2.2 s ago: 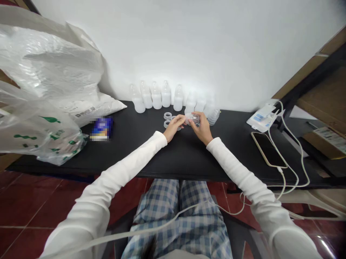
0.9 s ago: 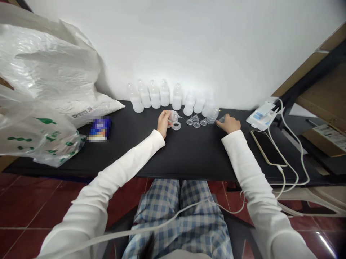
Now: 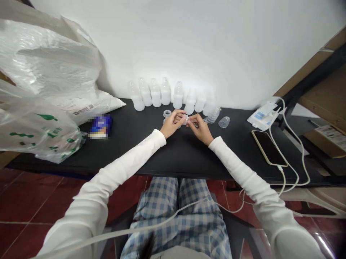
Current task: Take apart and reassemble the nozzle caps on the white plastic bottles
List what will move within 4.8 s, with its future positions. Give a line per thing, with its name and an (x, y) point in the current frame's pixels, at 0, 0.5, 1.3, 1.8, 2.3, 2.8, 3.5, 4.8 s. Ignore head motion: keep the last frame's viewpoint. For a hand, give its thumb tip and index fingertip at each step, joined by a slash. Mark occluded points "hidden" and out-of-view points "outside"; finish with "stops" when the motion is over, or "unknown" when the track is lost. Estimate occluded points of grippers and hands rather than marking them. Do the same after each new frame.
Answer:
white plastic bottle: (178, 100) (178, 100) (178, 100) (178, 100) (177, 99) (179, 119) (168, 111) (169, 108)
clear dome cap: (179, 86) (179, 86) (179, 86) (179, 86) (180, 87) (197, 114) (195, 110) (221, 121)
translucent screw ring: (184, 119) (161, 111) (149, 122) stops
translucent screw ring: (178, 91) (178, 91) (178, 91) (178, 91) (185, 103) (192, 115) (180, 109) (172, 98)
clear silicone nozzle: (188, 120) (201, 121) (194, 124) hidden hidden hidden hidden hidden
clear silicone nozzle: hidden hidden hidden hidden hidden hidden (185, 108) (174, 92)
left hand: (188, 118)/(185, 114) (160, 103)/(160, 108) (182, 123)/(181, 116) (170, 119)/(168, 115) (174, 118)/(171, 108) (182, 120)/(179, 115) (163, 99)/(166, 107) (170, 110)/(170, 105)
right hand: (188, 122)/(189, 121) (197, 123)/(197, 119) (195, 123)/(191, 119) (182, 92)/(180, 81) (175, 89)/(180, 81) (198, 105)/(199, 112) (194, 115)/(196, 103) (226, 112)/(222, 121)

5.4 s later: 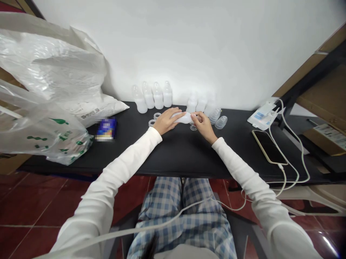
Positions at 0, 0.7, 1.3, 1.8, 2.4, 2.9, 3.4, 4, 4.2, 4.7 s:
white plastic bottle: (182, 118) (180, 122) (169, 99) (185, 104) stops
translucent screw ring: (191, 118) (193, 120) (210, 111) (211, 110) (210, 112) (209, 113) (193, 115) (181, 128) (171, 121) (148, 119)
clear silicone nozzle: hidden hidden hidden hidden hidden hidden (196, 114) (184, 127) (198, 122) (206, 123)
left hand: (180, 121)/(186, 114) (180, 125)/(183, 114) (167, 99)/(169, 101) (186, 108)/(184, 102) (190, 109)/(187, 101) (193, 111)/(193, 112) (186, 113)/(185, 113) (191, 117)/(185, 129) (177, 108)/(177, 119) (150, 119)/(147, 119)
right hand: (190, 115)/(190, 116) (191, 121)/(189, 113) (201, 115)/(206, 106) (206, 111)/(211, 105) (209, 110)/(208, 110) (208, 110)/(207, 111) (189, 112)/(189, 111) (183, 130)/(181, 131) (194, 122)/(194, 122) (205, 128)/(208, 128)

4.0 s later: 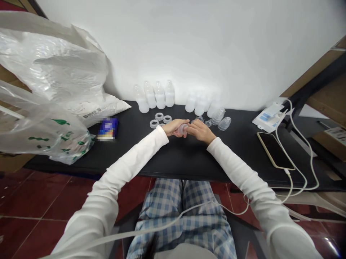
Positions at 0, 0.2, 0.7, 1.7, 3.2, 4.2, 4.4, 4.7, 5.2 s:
white plastic bottle: (143, 104) (143, 104) (143, 104) (185, 116) (173, 113) (186, 108) (188, 106) (193, 105) (193, 106)
clear dome cap: (138, 90) (138, 90) (138, 90) (204, 114) (218, 116) (226, 115) (227, 114) (226, 114) (204, 119)
translucent screw ring: (183, 129) (173, 122) (150, 119) stops
translucent screw ring: (140, 96) (140, 96) (140, 96) (199, 115) (213, 113) (222, 117) (223, 116) (222, 115) (199, 120)
clear silicone nozzle: (186, 128) (200, 123) (208, 124) hidden hidden hidden hidden hidden hidden
left hand: (193, 118)/(187, 130) (179, 109)/(178, 120) (152, 119)/(149, 119) (181, 120)/(185, 114) (163, 104)/(166, 111) (185, 117)/(183, 107) (189, 116)/(184, 106) (190, 115)/(188, 110) (198, 126)/(194, 119)
right hand: (185, 131)/(183, 132) (197, 123)/(196, 123) (208, 130)/(211, 129) (204, 117)/(202, 110) (210, 115)/(212, 107) (234, 107)/(223, 115) (236, 107)/(225, 115) (234, 108)/(224, 115) (206, 114)/(203, 119)

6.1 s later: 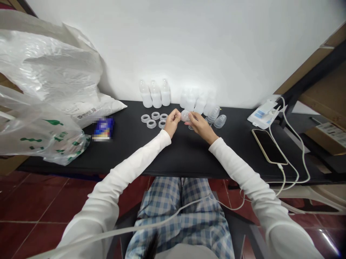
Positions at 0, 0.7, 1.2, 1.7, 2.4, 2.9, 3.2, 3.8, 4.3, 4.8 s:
clear dome cap: (188, 116) (190, 118) (184, 122) (189, 119) (221, 113) (221, 118) (223, 116) stops
translucent screw ring: (184, 116) (187, 119) (180, 123) (182, 119) (174, 116) (174, 117) (177, 117) (186, 119) (183, 122) (160, 117)
clear silicone nozzle: hidden hidden hidden hidden (180, 117) (180, 118) (182, 118) (189, 119) (187, 121) (202, 122)
left hand: (183, 110)/(178, 119) (187, 116)/(184, 122) (184, 113)/(177, 121) (184, 110)/(179, 120) (175, 107)/(169, 116) (175, 108)/(169, 117) (177, 109)/(173, 117) (189, 123)/(186, 121) (186, 118)/(185, 120) (165, 116)/(159, 113)
right hand: (187, 123)/(183, 117) (189, 115)/(193, 120) (187, 127)/(183, 131) (186, 128)/(185, 119) (211, 111)/(217, 105) (222, 112)/(219, 112) (227, 112)/(224, 105) (190, 122)/(188, 116) (186, 123)/(186, 121) (200, 124)/(199, 122)

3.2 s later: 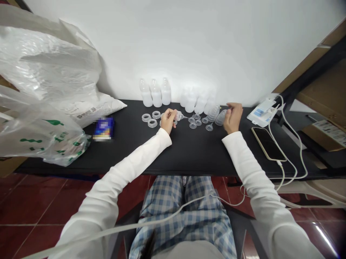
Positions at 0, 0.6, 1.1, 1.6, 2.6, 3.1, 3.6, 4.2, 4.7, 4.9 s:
white plastic bottle: (166, 96) (166, 96) (166, 96) (166, 96) (166, 96) (166, 96) (166, 96) (168, 94) (189, 115) (189, 118)
clear dome cap: (165, 82) (165, 82) (165, 82) (165, 82) (165, 82) (165, 82) (165, 82) (187, 97) (208, 112) (208, 118)
translucent screw ring: (178, 116) (187, 117) (184, 121) (161, 116) (156, 126) hidden hidden hidden hidden hidden
translucent screw ring: (165, 88) (165, 88) (165, 88) (165, 88) (165, 88) (165, 88) (165, 88) (184, 101) (203, 113) (202, 119)
clear silicone nozzle: (183, 117) (190, 117) (188, 120) (202, 121) (203, 122) (203, 120) hidden hidden hidden hidden
left hand: (179, 108)/(174, 116) (190, 122)/(187, 120) (187, 117)/(186, 118) (166, 115)/(160, 112) (159, 130)/(159, 125) (177, 122)/(177, 112) (170, 122)/(165, 113) (176, 91)/(167, 77) (193, 119)/(199, 113) (196, 122)/(199, 114)
right hand: (228, 110)/(225, 104) (191, 121)/(189, 115) (187, 121)/(187, 120) (201, 123)/(200, 121) (200, 121)/(200, 123) (200, 120)/(200, 123) (199, 121)/(200, 124) (200, 120)/(200, 123) (205, 114)/(204, 106) (202, 114)/(201, 117)

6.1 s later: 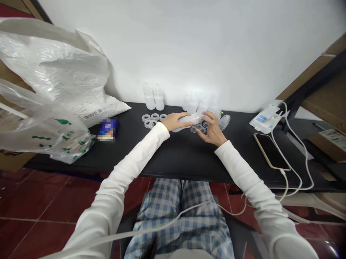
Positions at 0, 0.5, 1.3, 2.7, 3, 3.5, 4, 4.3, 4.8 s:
white plastic bottle: (183, 123) (183, 117) (186, 106) (190, 107) stops
clear dome cap: (202, 117) (209, 119) (231, 115) (188, 123) (196, 119) (190, 121) (208, 110) (238, 109) (237, 111)
translucent screw ring: (196, 118) (203, 119) (224, 115) (181, 122) (192, 120) (184, 120) (179, 118) (179, 117) (181, 115)
left hand: (194, 125)/(191, 120) (187, 120)/(183, 112) (189, 104)/(182, 102) (177, 107)/(177, 116) (193, 121)/(189, 122) (184, 117)/(178, 122) (180, 109)/(173, 120) (178, 109)/(174, 119) (180, 111)/(178, 117)
right hand: (196, 128)/(198, 118) (201, 123)/(199, 119) (230, 114)/(228, 108) (181, 123)/(185, 121) (199, 112)/(199, 120) (184, 125)/(186, 120) (201, 117)/(198, 115) (229, 103)/(233, 101) (232, 105)/(233, 105)

